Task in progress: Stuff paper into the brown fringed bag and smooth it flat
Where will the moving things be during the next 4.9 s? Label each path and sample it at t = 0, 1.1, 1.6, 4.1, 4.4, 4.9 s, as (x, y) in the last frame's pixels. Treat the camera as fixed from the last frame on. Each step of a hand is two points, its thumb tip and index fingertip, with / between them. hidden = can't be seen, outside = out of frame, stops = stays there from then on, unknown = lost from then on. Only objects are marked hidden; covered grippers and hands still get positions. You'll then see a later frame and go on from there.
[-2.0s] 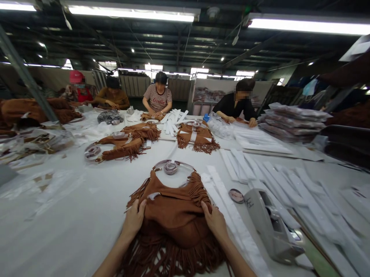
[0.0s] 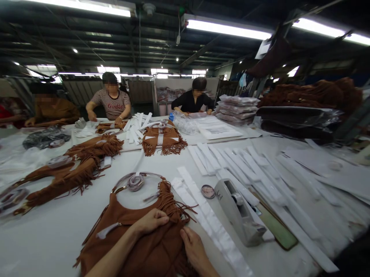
brown fringed suede bag: (139, 239) (141, 228) (141, 227) (139, 240) stops
left hand: (171, 217)/(161, 224) (166, 216)/(159, 220) (167, 213)/(160, 221) (93, 237)/(105, 240) (99, 235)/(105, 242) (103, 241)/(108, 243)
right hand: (182, 228)/(179, 236) (178, 214)/(174, 218) (173, 232)/(174, 228) (181, 210)/(188, 209) (167, 220)/(176, 216) unknown

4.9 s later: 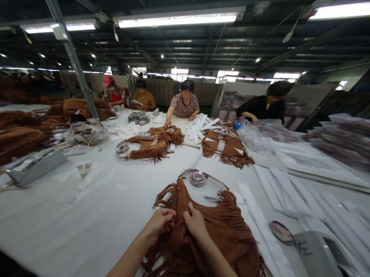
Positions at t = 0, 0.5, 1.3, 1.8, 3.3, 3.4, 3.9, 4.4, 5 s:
brown fringed suede bag: (202, 233) (203, 228) (205, 228) (205, 226) (201, 247) (200, 241) (201, 238) stops
left hand: (177, 213)/(176, 216) (183, 211)/(178, 219) (188, 219)/(184, 225) (179, 219)/(177, 221) (166, 209)/(167, 215) (166, 209)/(167, 215) (163, 211)/(161, 217) (161, 220)/(160, 217) (179, 200)/(171, 198)

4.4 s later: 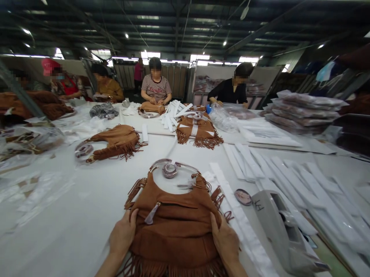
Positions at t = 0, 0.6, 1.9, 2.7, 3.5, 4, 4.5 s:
left hand: (134, 216)/(134, 213) (151, 192)/(143, 191) (141, 205)/(134, 204) (143, 204)/(135, 204) (142, 202)/(135, 203) outside outside/(141, 257)

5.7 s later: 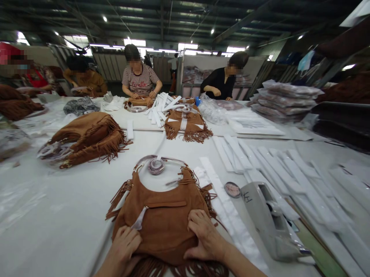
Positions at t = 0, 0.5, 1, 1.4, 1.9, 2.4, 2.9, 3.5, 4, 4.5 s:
left hand: (141, 249)/(140, 244) (173, 248)/(177, 248) (155, 246)/(156, 241) (146, 241)/(138, 244) (142, 255)/(140, 248) (139, 238)/(133, 236) (139, 243)/(140, 231) (138, 227)/(129, 235) (168, 244)/(161, 228) (136, 232)/(129, 239)
right hand: (183, 259)/(191, 234) (195, 275)/(193, 229) (198, 237)/(196, 238) (197, 256)/(199, 233) (204, 257)/(196, 227) (198, 233)/(199, 229) (195, 249)/(195, 230) (193, 231)/(193, 228) (187, 231)/(191, 231) (186, 236)/(190, 231)

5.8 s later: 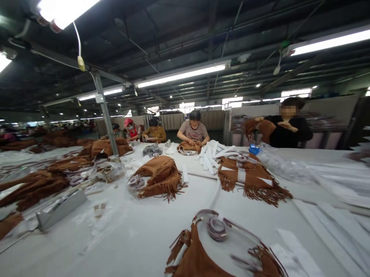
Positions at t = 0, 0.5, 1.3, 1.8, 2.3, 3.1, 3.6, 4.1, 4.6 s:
brown fringed suede bag: (217, 271) outside outside outside outside outside outside outside outside

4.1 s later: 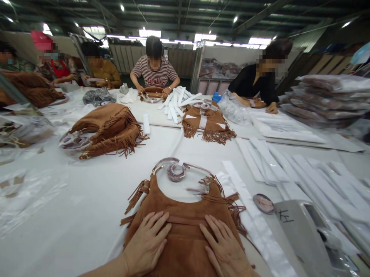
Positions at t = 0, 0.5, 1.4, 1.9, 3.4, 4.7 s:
brown fringed suede bag: (182, 235) (181, 235) (179, 242) (182, 242) (185, 240) (181, 249)
left hand: (161, 240)/(172, 227) (195, 240)/(199, 223) outside/(178, 249) outside/(176, 248) outside/(172, 240) outside/(140, 272)
right hand: (209, 246)/(200, 226) (209, 247)/(200, 226) (212, 249)/(204, 234) outside (181, 273)/(177, 253) outside/(170, 275)

